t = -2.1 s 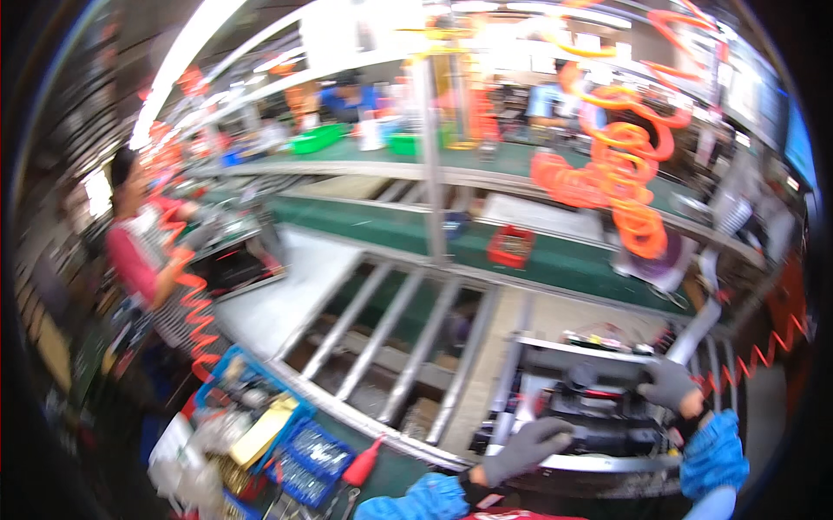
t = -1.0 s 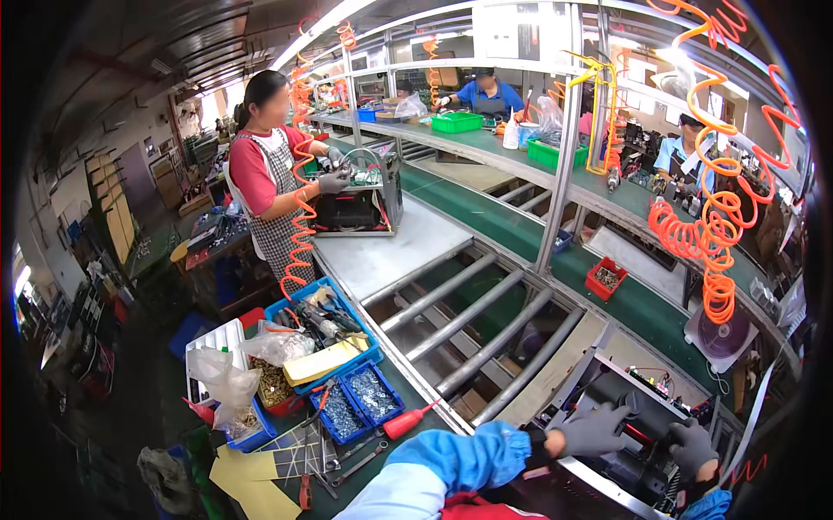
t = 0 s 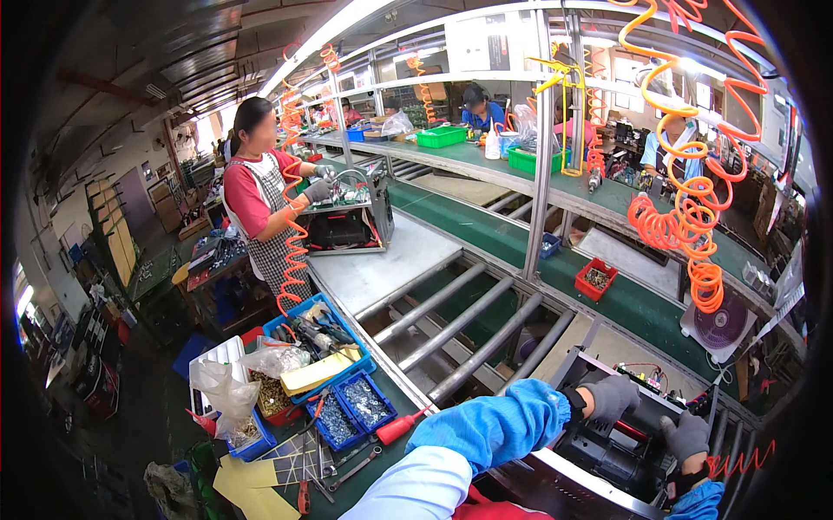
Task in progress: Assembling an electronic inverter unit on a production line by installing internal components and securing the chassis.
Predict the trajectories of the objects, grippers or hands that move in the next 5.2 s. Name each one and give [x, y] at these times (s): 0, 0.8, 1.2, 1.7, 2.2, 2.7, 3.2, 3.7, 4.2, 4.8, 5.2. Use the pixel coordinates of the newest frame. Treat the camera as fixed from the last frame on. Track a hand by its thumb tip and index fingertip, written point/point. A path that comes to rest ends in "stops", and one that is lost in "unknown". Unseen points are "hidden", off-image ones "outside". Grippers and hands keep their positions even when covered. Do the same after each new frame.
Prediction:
left hand: [619, 415]/[628, 406] [606, 421]/[622, 416] [601, 421]/[617, 418] [605, 426]/[616, 416] [615, 425]/[620, 410] [617, 426]/[619, 410] [616, 422]/[619, 413] [617, 421]/[618, 414] [618, 422]/[622, 413] [619, 421]/[622, 410] [618, 429]/[625, 414]
right hand: [665, 431]/[681, 424] [654, 439]/[675, 428] [653, 440]/[668, 431] [652, 434]/[670, 425] [649, 429]/[663, 425] [651, 429]/[659, 427] [650, 429]/[660, 426] [653, 425]/[663, 426] stops

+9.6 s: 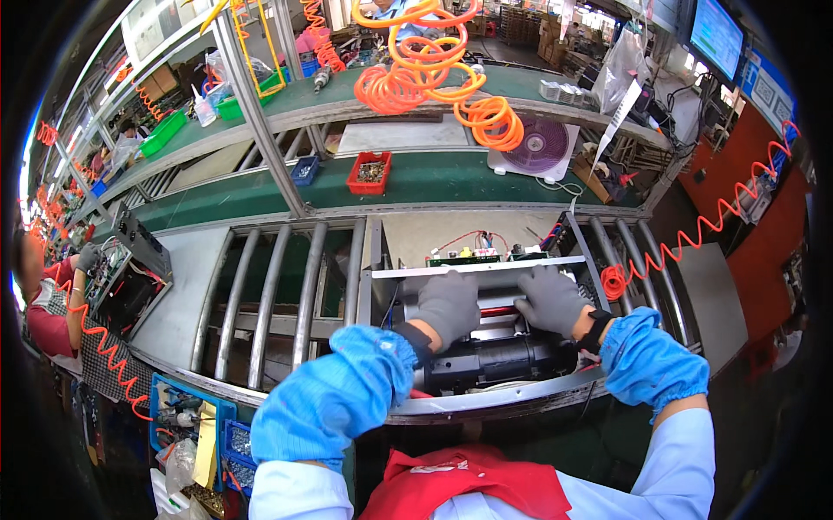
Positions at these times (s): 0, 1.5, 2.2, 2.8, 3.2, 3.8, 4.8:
left hand: [473, 306]/[463, 292] [356, 502]/[352, 502] outside outside outside outside outside
right hand: [521, 302]/[530, 288] [436, 311]/[435, 297] [432, 300]/[435, 291] [429, 316]/[420, 306] [404, 300]/[413, 289] [402, 295]/[408, 285] [358, 366]/[372, 339]

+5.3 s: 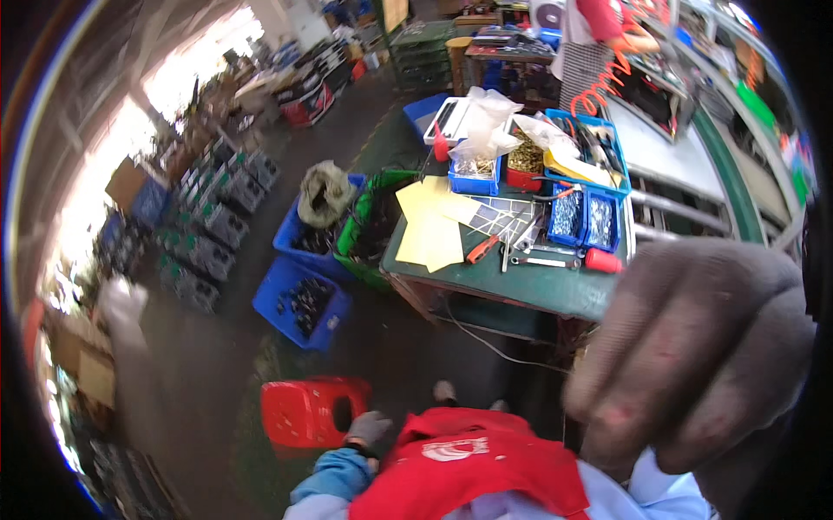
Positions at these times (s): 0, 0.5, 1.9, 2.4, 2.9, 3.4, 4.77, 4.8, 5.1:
black caster wheel: hidden hidden hidden hidden hidden [317, 241] [494, 287] [504, 286] [524, 258]
black caster wheel: hidden hidden hidden hidden hidden [312, 232] [512, 278] [523, 276] [542, 246]
pair of black caster wheels: hidden hidden hidden hidden [296, 309] [292, 317] [390, 250] [406, 245] [472, 234]
left hand: [389, 428]/[383, 422] [360, 407]/[362, 411] [287, 301]/[290, 302] [306, 314]/[309, 319] [304, 304]/[299, 302] [292, 315]/[291, 319] [381, 246]/[383, 236] [399, 244]/[401, 234] [471, 239]/[481, 229]
right hand: outside/[641, 464] [346, 293]/[337, 252] [309, 251]/[317, 241] [322, 255]/[328, 244] [325, 252]/[329, 243] [305, 240]/[312, 230] [469, 293]/[497, 265] [483, 290]/[509, 261] [528, 270]/[534, 245]

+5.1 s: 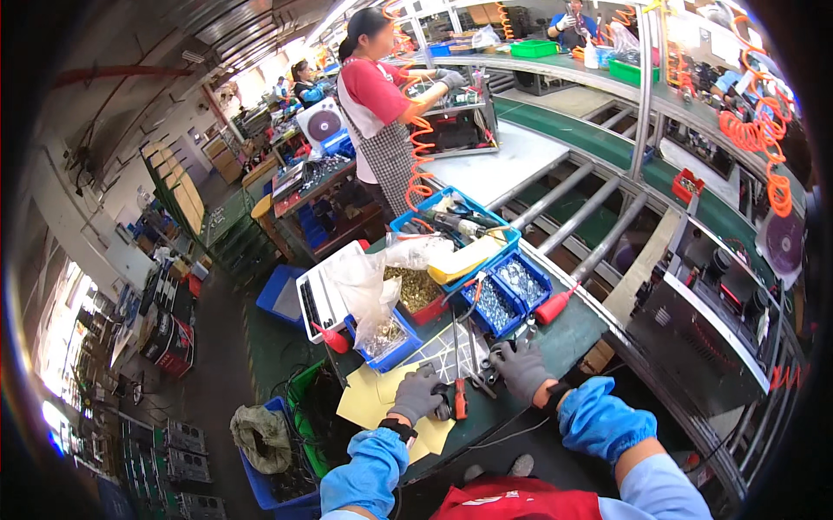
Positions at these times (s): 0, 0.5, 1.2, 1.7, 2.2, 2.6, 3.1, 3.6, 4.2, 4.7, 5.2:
pneumatic screwdriver: hidden hidden hidden hidden [768, 355] [766, 373] [763, 396] [658, 459] [600, 477] [606, 479] [610, 475]
black caster wheel: [492, 369] [535, 379] stops
handful of brass screws: hidden hidden hidden hidden hidden [631, 422] [636, 422] [621, 406] [566, 425] [559, 417] [565, 414]
left hand: [440, 399]/[438, 383] [437, 296]/[427, 288] [412, 278]/[413, 275] [499, 259]/[503, 259] [579, 307]/[581, 308] [631, 402]/[633, 399] [643, 400]/[645, 400] [635, 386]/[639, 394] [580, 399]/[586, 409] stops
right hand: [510, 378]/[495, 356] [576, 389]/[581, 367] [620, 407]/[627, 394] [683, 421]/[690, 413] [765, 378]/[769, 375] [745, 343]/[752, 340] [757, 395]/[751, 396] [643, 486]/[656, 454] [587, 498]/[609, 464] [598, 498]/[604, 460] [605, 488]/[599, 461]

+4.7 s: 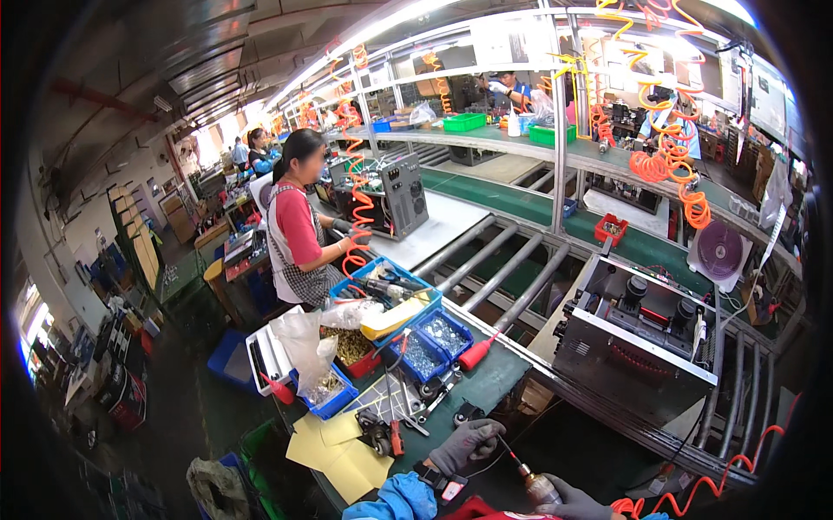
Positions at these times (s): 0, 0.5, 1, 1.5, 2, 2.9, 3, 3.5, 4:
pneumatic screwdriver: [540, 489] [543, 485] [543, 476] [542, 479] [569, 489] [657, 490] [662, 485] [677, 457] [682, 454]
black caster wheel: [466, 416] [466, 416] [466, 416] [466, 416] [484, 401] [676, 409] [681, 413] [693, 391] [691, 395]
handful of brass screws: [484, 442] [491, 440] [429, 465] hidden hidden hidden hidden hidden hidden
left hand: [495, 427]/[503, 432] [502, 426]/[509, 430] [421, 445]/[433, 443] [454, 443]/[433, 424] [489, 415]/[482, 410] [671, 420]/[665, 422] [678, 428]/[672, 425] [691, 405]/[688, 397] [691, 406]/[685, 403]
right hand: [540, 508]/[540, 476] [544, 499]/[535, 478] [547, 494]/[546, 470] [546, 494]/[549, 472] [563, 505]/[567, 483] [639, 501]/[651, 482] [646, 495]/[655, 478] [662, 464]/[670, 452] [674, 462]/[668, 453]

